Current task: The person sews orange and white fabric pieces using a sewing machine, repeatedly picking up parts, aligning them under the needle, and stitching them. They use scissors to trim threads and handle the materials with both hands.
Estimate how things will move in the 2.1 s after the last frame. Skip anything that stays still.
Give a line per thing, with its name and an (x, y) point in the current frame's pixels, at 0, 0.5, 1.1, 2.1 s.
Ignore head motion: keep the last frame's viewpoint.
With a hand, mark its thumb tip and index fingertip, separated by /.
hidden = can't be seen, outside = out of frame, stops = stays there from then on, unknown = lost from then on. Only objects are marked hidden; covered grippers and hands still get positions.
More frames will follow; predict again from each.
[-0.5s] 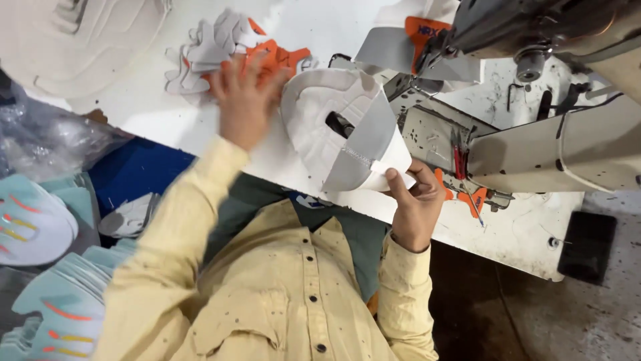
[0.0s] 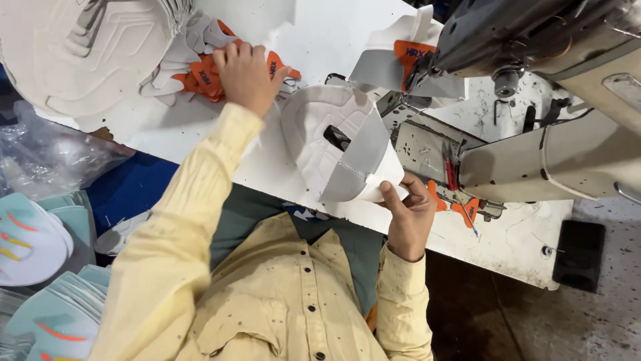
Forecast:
white and grey shoe upper: (343, 145) (342, 141) (344, 141) (357, 129)
orange HRX logo patch: hidden (234, 58) (221, 104) (365, 164)
left hand: (284, 70)/(261, 56) (269, 68)/(267, 53) (222, 98)/(215, 81) (362, 164)/(360, 155)
right hand: (385, 182)/(388, 175) (383, 177)/(386, 167) (380, 174)/(385, 163) (383, 171)/(386, 159)

